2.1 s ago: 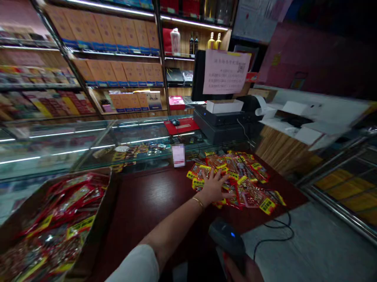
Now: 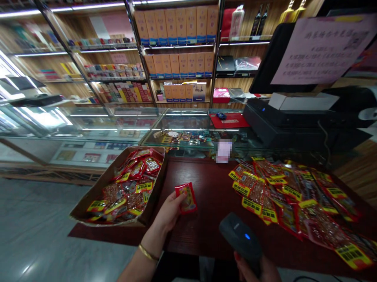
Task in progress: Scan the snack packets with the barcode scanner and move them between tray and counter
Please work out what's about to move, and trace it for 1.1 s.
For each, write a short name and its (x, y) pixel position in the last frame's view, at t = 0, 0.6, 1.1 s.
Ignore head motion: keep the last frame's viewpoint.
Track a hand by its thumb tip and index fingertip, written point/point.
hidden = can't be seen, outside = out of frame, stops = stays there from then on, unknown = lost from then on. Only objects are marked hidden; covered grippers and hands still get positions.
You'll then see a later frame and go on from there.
left hand: (189, 194)/(189, 191) (182, 187)/(184, 185) (189, 189)/(190, 187)

